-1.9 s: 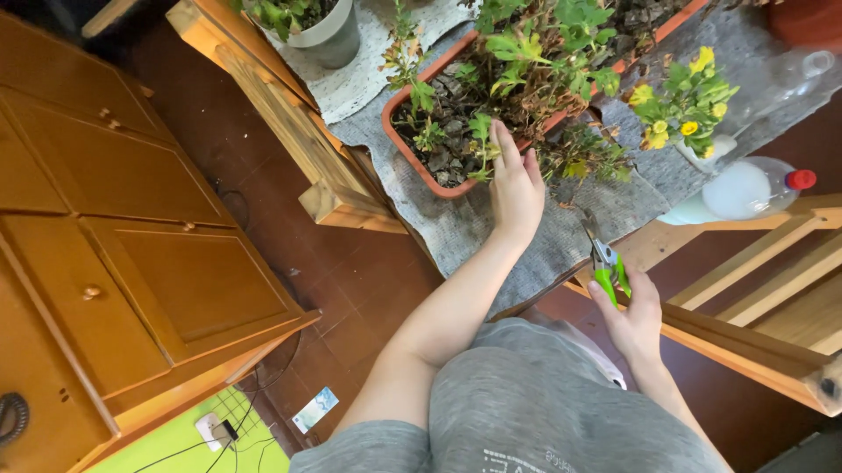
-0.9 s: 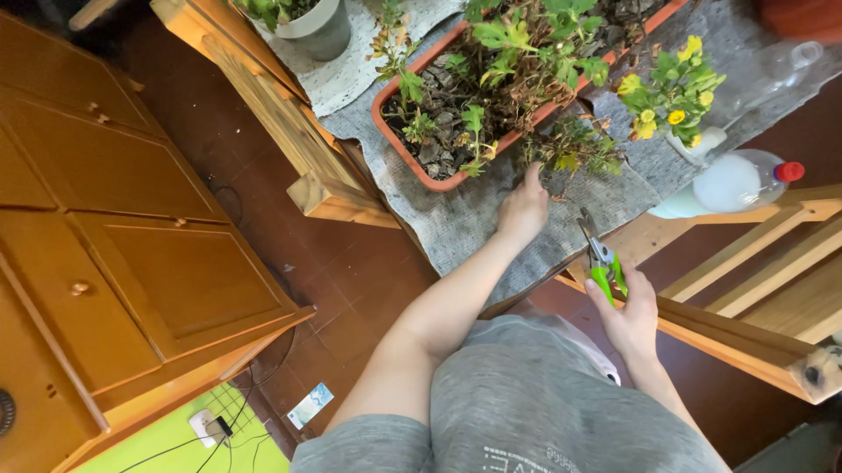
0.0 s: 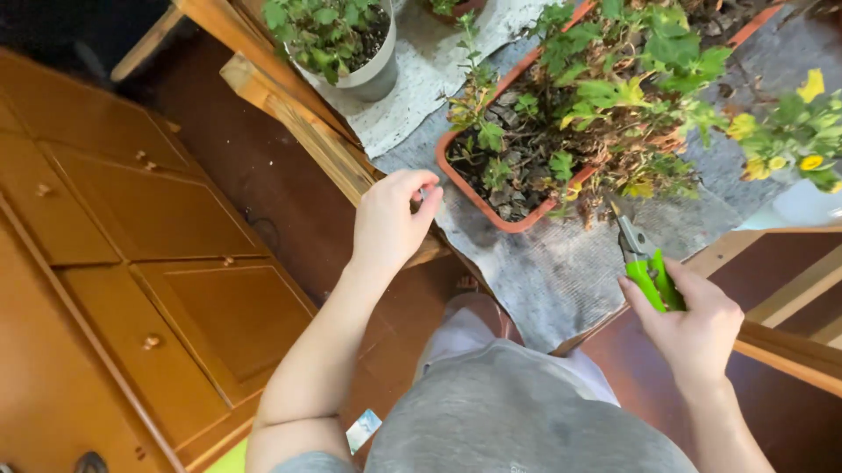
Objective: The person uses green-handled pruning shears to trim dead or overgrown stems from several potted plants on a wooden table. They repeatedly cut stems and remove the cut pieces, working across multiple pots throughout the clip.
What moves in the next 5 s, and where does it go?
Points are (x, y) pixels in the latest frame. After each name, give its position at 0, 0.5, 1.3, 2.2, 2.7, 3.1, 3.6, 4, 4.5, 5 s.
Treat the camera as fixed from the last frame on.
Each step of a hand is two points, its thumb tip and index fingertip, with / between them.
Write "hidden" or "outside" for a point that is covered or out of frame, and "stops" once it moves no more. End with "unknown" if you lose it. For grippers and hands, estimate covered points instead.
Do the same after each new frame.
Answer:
green-handled pruning shears: (641, 259) (633, 249) (559, 172) (548, 130) (546, 129) (542, 131) (547, 139) (568, 231) (641, 336) (655, 373)
thin stem with small leaves: (474, 95) (477, 100) (481, 64) (515, 37) (515, 40) (513, 39) (492, 16) (480, 70) (574, 266) (612, 223)
left hand: (436, 192)/(437, 188) (462, 129)/(454, 119) (477, 65)/(468, 65) (509, 37)/(501, 41) (511, 41)/(503, 45) (508, 44)/(499, 49) (487, 8)/(481, 14) (469, 74)/(473, 77) (559, 274)/(556, 280) (606, 218)/(593, 230)
right hand: (629, 282)/(658, 260) (616, 273)/(646, 256) (547, 210)/(601, 183) (528, 161)/(583, 160) (527, 158)/(583, 159) (519, 160)/(577, 170) (532, 168)/(582, 191) (548, 258)/(601, 248) (612, 356)/(658, 354) (627, 387)/(667, 386)

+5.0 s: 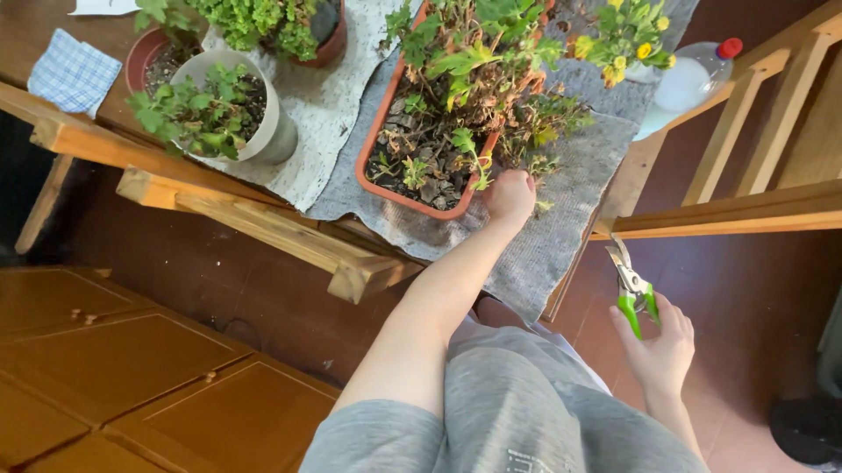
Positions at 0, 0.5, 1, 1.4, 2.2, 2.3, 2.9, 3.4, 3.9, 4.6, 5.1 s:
green-handled pruning shears: (633, 288) (614, 252) (585, 229) (588, 235) (579, 204) (578, 203) (543, 174) (524, 163) (545, 173) (564, 129) (549, 123)
thin stem with small leaves: (537, 177) (519, 186) stops
stem with green and withered brown leaves: (480, 66) (480, 66) (480, 66) (480, 66) (488, 71) (488, 71) (495, 62) (502, 52) (513, 53) (507, 46) (501, 53)
left hand: (530, 175)/(525, 191) (502, 206)/(487, 226) (470, 107)/(478, 105) (377, 119)/(381, 127) (470, 84)/(480, 93) (483, 91)/(485, 79) (500, 68)/(484, 73) (514, 64)/(492, 71) (517, 63)/(505, 58) (516, 58)/(496, 63) (512, 56)/(481, 61)
right hand: (616, 312)/(648, 295) (598, 278)/(628, 263) (570, 248)/(596, 239) (572, 262)/(608, 241) (561, 232)/(600, 209) (561, 230)/(600, 208) (527, 202)/(559, 176) (509, 187)/(542, 173) (529, 202)/(563, 177) (548, 157)/(587, 172) (531, 154)/(575, 134)

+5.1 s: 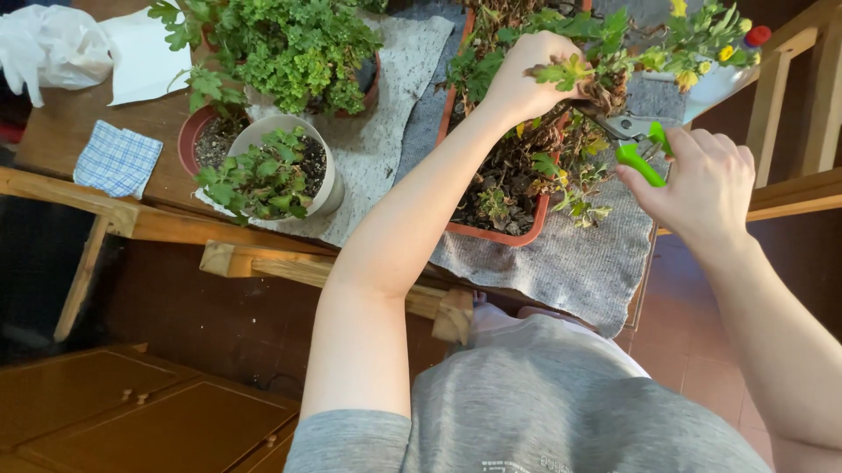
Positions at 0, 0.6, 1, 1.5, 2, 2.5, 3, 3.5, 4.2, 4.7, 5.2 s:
green-handled pruning shears: (635, 135) (649, 119) (638, 122) (710, 178) (724, 264) (703, 271) (719, 213) (704, 84) (679, 20) (620, 6) outside
stem with green and withered brown leaves: (589, 76) (590, 83) (603, 64) (614, 64) (643, 188) (597, 159) (599, 164) (599, 164) hidden hidden hidden
stem with yellow flowers: (697, 45) (697, 45) (697, 45) (697, 45) (697, 45) (697, 45) (697, 45) (697, 45) (687, 59) outside outside
left hand: (588, 77)/(561, 87) (569, 79)/(574, 94) (595, 69)/(594, 73) (604, 91)/(584, 59) (622, 211)/(625, 216) (586, 184)/(578, 184) (615, 239)/(606, 240) (639, 208)/(639, 206) (634, 106)/(626, 100) (672, 23)/(667, 4) (665, 5)/(662, 11)
right hand: (621, 169)/(665, 142) (640, 156)/(695, 125) (636, 150)/(698, 138) (696, 210)/(745, 202) (716, 289)/(739, 284) (697, 299)/(725, 281) (711, 237)/(734, 236) (687, 110)/(732, 75) (708, 35)/(705, 5) (652, 7)/(669, 0) outside

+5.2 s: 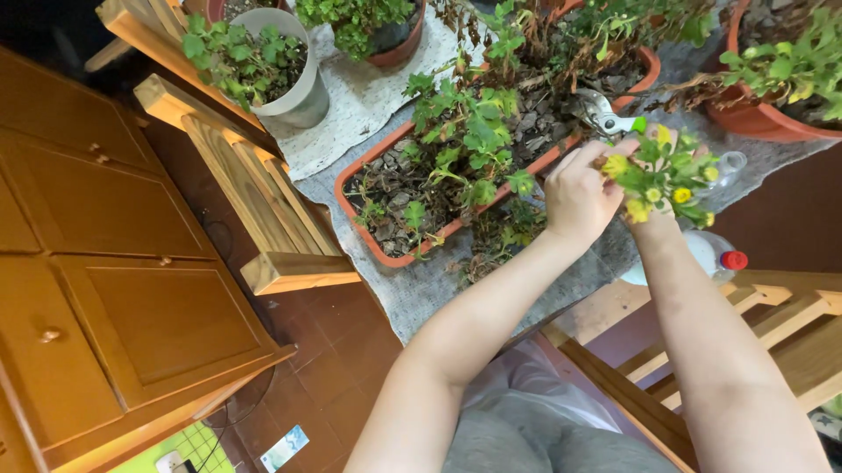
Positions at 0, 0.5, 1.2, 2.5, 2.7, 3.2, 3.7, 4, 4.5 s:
green-handled pruning shears: (614, 124) (606, 119) (635, 225) (681, 234) (652, 205) (642, 172) (633, 160) (634, 156) (689, 210)
stem with yellow flowers: (660, 175) (686, 164) (515, 322) (466, 306) hidden hidden hidden hidden hidden
long leafy stem with one yellow flower: (776, 72) (776, 72) (776, 72) (776, 72) (776, 72) (770, 73) (780, 56) (772, 56) (789, 21)
left hand: (619, 167)/(611, 170) (637, 168)/(631, 169) (518, 303)/(530, 300) (557, 265)/(554, 258) (649, 129)/(663, 128) (682, 93)/(671, 84) (679, 94)/(670, 95) (687, 85)/(672, 91) (656, 154)/(657, 153)
right hand: (656, 146)/(676, 157) (645, 141)/(668, 158) (636, 251)/(682, 231) (666, 257)/(704, 258) (635, 219)/(675, 228) (622, 180)/(658, 192) (614, 168)/(649, 177) (611, 167)/(655, 166) (680, 225)/(706, 236)

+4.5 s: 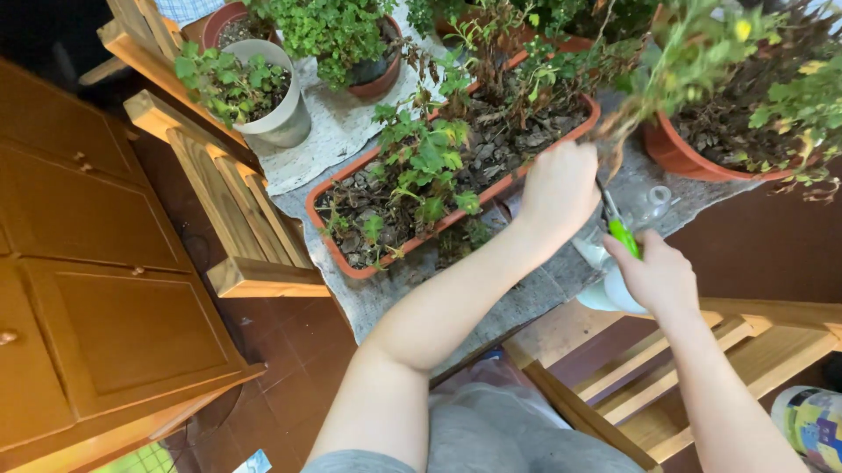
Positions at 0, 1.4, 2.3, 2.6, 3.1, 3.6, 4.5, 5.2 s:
green-handled pruning shears: (616, 226) (655, 207) (610, 152) (591, 139) (588, 134) (620, 199) (633, 133) (621, 144)
long leafy stem with one yellow flower: (684, 68) (530, 230) stops
left hand: (581, 173)/(582, 172) (588, 119)/(585, 88) (614, 64)/(606, 78) (614, 63)/(594, 56) (624, 66)/(604, 59) (520, 220)/(528, 219) (597, 69)/(598, 42) (615, 37)/(594, 48)
right hand: (606, 238)/(632, 250) (642, 217)/(661, 241) (593, 170)/(639, 168) (573, 150)/(617, 154) (574, 145)/(606, 152) (607, 206)/(656, 211) (614, 146)/(655, 160) (602, 158)/(646, 161)

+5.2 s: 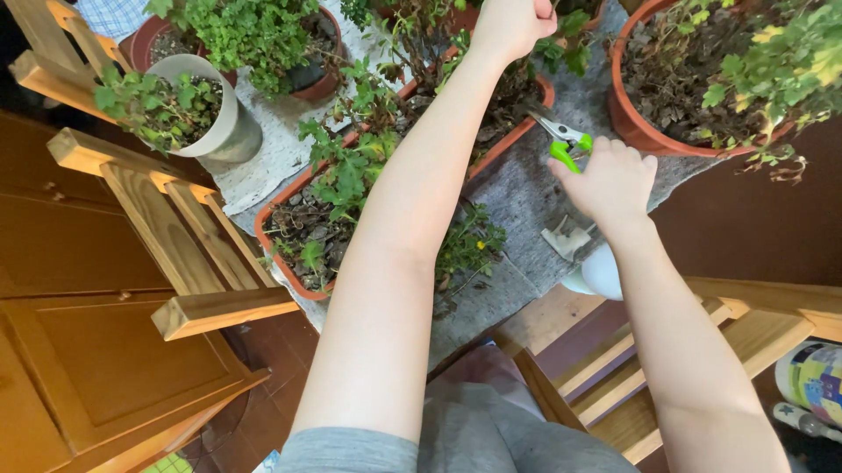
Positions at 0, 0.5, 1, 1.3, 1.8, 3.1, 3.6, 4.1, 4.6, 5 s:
green-handled pruning shears: (567, 141) (568, 135) (594, 169) (596, 197) (604, 194) (536, 122) (535, 117) (541, 121) (589, 187) (587, 254)
small dry twig: hidden hidden hidden hidden hidden hidden hidden hidden (493, 181) (432, 245)
left hand: (554, 17)/(531, 32) (519, 27)/(526, 18) (503, 102)/(491, 70) (510, 119)/(504, 90) (512, 133)/(507, 103) (492, 153)/(489, 126) (520, 80)/(515, 74) (512, 80)/(510, 75) (514, 175)/(511, 170) (451, 245)/(441, 245)
right hand: (546, 158)/(597, 155) (549, 152)/(598, 152) (578, 194)/(624, 205) (581, 222)/(624, 233) (586, 221)/(625, 220) (522, 142)/(565, 133) (525, 137)/(565, 120) (534, 142)/(565, 132) (578, 217)/(629, 208) (581, 279)/(620, 295)

